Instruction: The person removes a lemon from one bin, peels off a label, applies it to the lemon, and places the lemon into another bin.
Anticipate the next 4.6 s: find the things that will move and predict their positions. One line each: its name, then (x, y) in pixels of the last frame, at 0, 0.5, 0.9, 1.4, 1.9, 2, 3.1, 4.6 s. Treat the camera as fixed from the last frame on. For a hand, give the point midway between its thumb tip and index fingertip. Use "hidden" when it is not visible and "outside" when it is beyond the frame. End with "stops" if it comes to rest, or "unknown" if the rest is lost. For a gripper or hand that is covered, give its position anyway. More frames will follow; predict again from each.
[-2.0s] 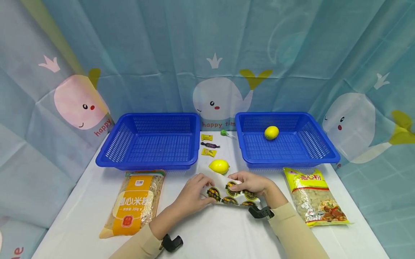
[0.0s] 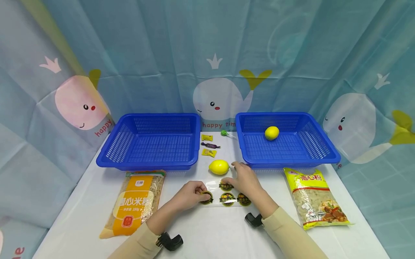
yellow lemon: (219, 168) (219, 168) (219, 171) (222, 178) (220, 181) (221, 181) (223, 177) (222, 182)
round black and gold sticker: (206, 197) (204, 198) (206, 191) (207, 183) (209, 183) (210, 183) (216, 179) (221, 180)
left hand: (204, 198) (203, 198) (203, 192) (206, 185) (208, 184) (208, 184) (208, 183) (211, 181)
right hand: (222, 173) (216, 168) (213, 169) (216, 175) (215, 178) (215, 179) (219, 175) (218, 176)

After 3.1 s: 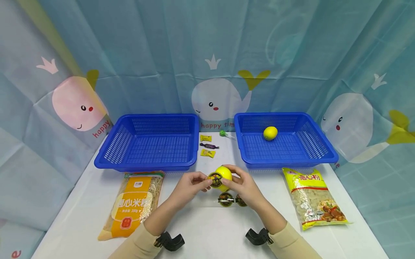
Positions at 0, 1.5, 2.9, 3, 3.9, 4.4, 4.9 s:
round black and gold sticker: (215, 180) (220, 180) (223, 180) (223, 179) (218, 178) (219, 180) (223, 178)
left hand: (208, 184) (210, 182) (217, 184) (217, 183) (210, 177) (212, 176) (221, 182)

